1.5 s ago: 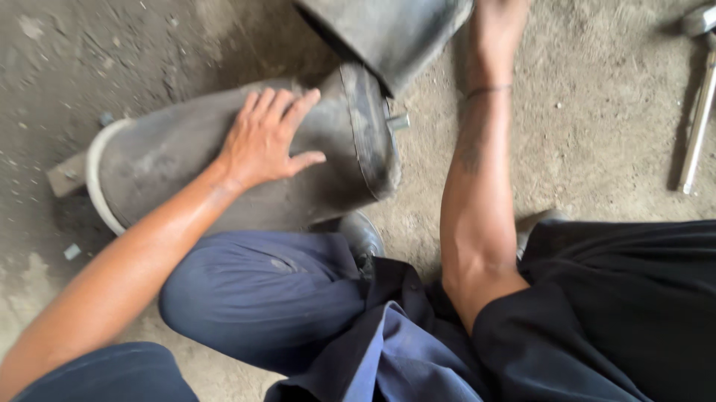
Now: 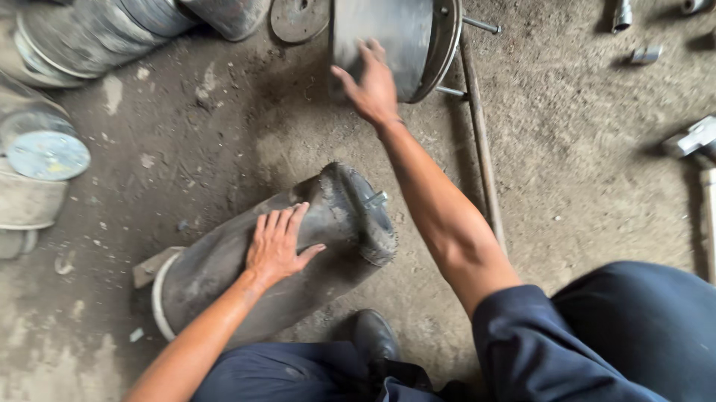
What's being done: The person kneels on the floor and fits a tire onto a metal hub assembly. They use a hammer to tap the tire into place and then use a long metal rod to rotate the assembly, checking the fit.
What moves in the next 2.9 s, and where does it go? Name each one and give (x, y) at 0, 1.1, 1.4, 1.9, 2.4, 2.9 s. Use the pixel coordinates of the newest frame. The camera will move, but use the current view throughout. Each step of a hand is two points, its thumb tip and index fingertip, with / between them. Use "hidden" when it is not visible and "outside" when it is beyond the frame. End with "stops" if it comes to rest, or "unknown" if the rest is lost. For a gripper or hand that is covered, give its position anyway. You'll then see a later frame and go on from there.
large rubber air spring with tire-like end: (274, 257) (285, 257) (290, 249) (308, 229) (299, 226) (271, 231)
short gray air spring with bolted plate: (392, 47) (454, 68) (454, 68) (454, 68) hidden hidden
left hand: (322, 248)/(301, 201) (316, 232)/(293, 184) (317, 234)/(293, 182) (323, 215)/(294, 161) (330, 212)/(300, 159) (326, 216)/(287, 173)
right hand: (336, 71)/(362, 40) (381, 180)/(388, 163) (374, 207)/(376, 183) (379, 204)/(379, 171) (380, 192)/(378, 167) (378, 191)/(379, 177)

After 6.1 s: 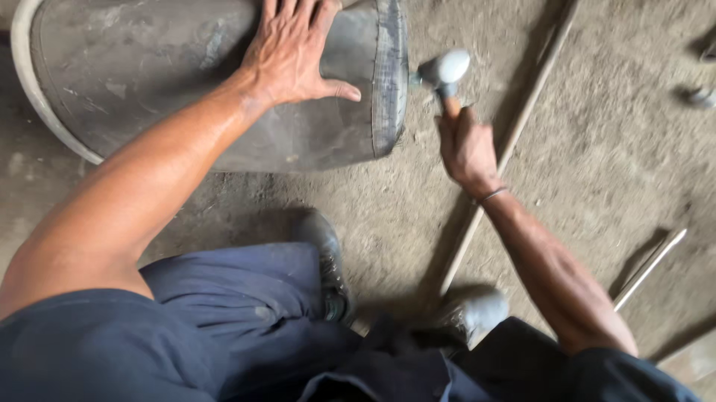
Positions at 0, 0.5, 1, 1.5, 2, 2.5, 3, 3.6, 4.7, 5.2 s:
large rubber air spring with tire-like end: hidden (222, 60) (266, 49) (263, 37) (245, 48) (263, 68) (308, 70) (314, 63) (231, 59) (326, 83)
wooden-handled hammer: (450, 95) (453, 76) (523, 88) (480, 80) (462, 91) (455, 96) (626, 134) (635, 152) stops
long steel socket: hidden hidden hidden hidden hidden hidden hidden (701, 48) (443, 67) (652, 64)
right hand: (445, 102)/(456, 107) (442, 87)/(453, 98) (496, 83)/(495, 83) (456, 85)/(460, 84) (455, 92)/(464, 85) (436, 120)/(442, 115) (613, 147)/(620, 152) (661, 64)/(685, 49) (446, 51)/(440, 65) (678, 57)/(646, 60)

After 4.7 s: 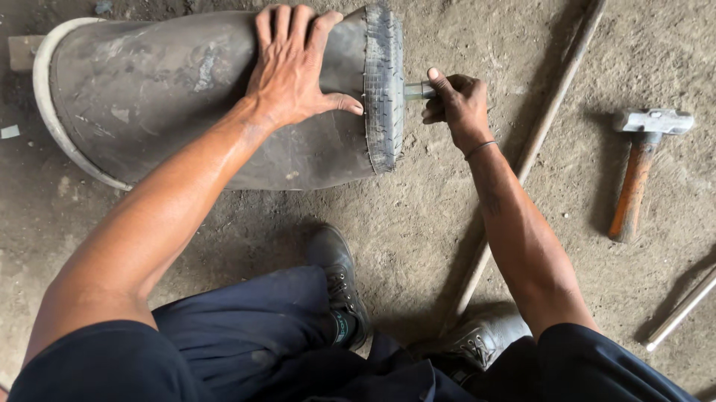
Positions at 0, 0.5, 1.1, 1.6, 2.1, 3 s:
large rubber air spring with tire-like end: (218, 100) (312, 115) (294, 91) (246, 106) (240, 107) (305, 105)
long steel socket: (432, 89) (656, 66) hidden hidden outside outside
short steel socket: outside outside (586, 95) (444, 92) (435, 95) (419, 113)
left hand: (354, 117)/(329, 15) (351, 121)/(332, 32) (370, 117)/(353, 17) (366, 121)/(339, 24) (368, 118)/(342, 23) (360, 115)/(341, 18)
right hand: (433, 73)/(430, 87) (692, 56)/(656, 63) outside (440, 89)/(439, 77) (435, 93)/(432, 82) (681, 31)/(704, 18)

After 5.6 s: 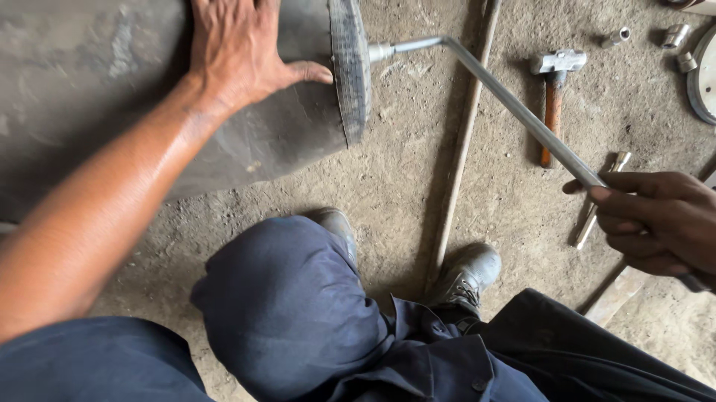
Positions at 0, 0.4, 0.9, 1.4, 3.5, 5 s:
large rubber air spring with tire-like end: hidden (165, 96) (155, 88) (145, 78) (135, 47) (164, 88)
L-shaped metal wrench handle: (526, 117) (538, 84) (531, 90) (489, 117) (444, 148) (392, 63)
right hand: (598, 195)/(586, 202) (616, 149)/(608, 154) (609, 161)/(596, 147) (523, 218)/(531, 203) (464, 224)/(472, 217) (393, 103)/(398, 119)

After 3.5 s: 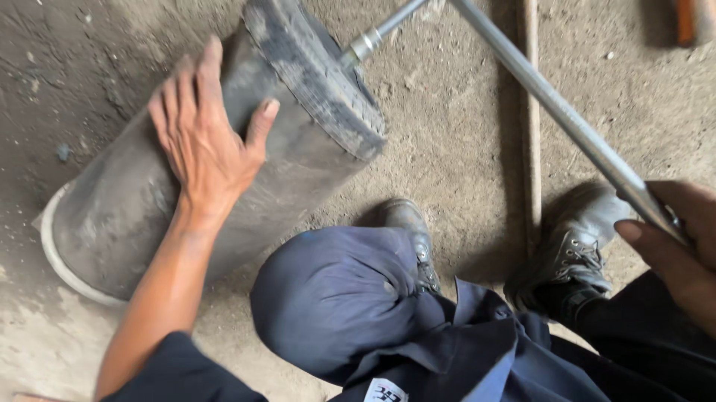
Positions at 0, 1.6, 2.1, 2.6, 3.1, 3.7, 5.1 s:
large rubber air spring with tire-like end: (213, 156) (241, 144) (229, 134) (271, 162) stops
L-shaped metal wrench handle: (559, 112) (427, 67) (367, 162) (277, 203) (301, 201) (341, 195) (426, 208)
left hand: (264, 91)/(209, 33) (265, 82)/(272, 62) (229, 61)/(233, 63) (240, 155)/(249, 163) (304, 237)/(298, 253) (322, 263)/(313, 290) (434, 293)/(429, 320)
right hand: (620, 225)/(636, 202) (446, 124)/(462, 136) (356, 240)/(378, 230) (222, 278)/(242, 272) (241, 311)/(242, 299) (285, 331)/(289, 322) (399, 113)/(402, 116)

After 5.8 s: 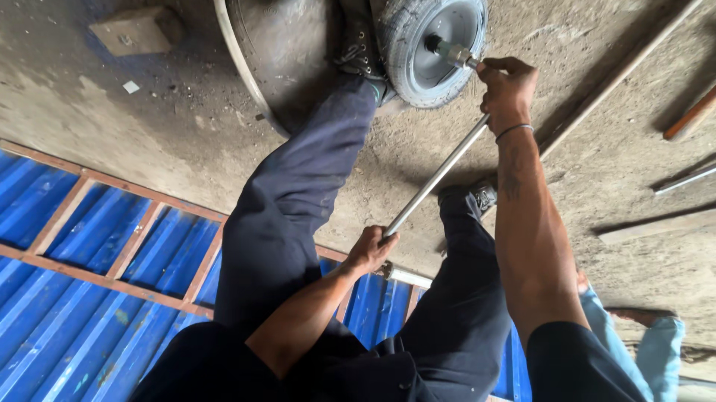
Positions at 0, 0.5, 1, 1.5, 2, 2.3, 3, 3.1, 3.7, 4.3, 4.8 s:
L-shaped metal wrench handle: (442, 173) (446, 183) (450, 175) (474, 182) (477, 180) (469, 178) (465, 171) (469, 167) (451, 157) (451, 143) (464, 116)
left hand: (396, 236)/(384, 248) (397, 240)/(388, 249) (407, 243)/(399, 251) (429, 247)/(419, 259) (430, 247)/(422, 258) (431, 245)/(424, 258) (431, 242)/(423, 258) (434, 241)/(426, 257) (402, 227)/(397, 241) (421, 212)/(408, 231) (404, 230)/(400, 213)
right hand: (478, 68)/(481, 65) (482, 74)/(485, 74) (478, 58)/(483, 53) (506, 68)/(512, 63) (499, 65)/(508, 59) (489, 68)/(494, 63) (473, 60)/(480, 63) (476, 58)/(483, 62) (487, 36)/(495, 39) outside (402, 187)/(406, 196)

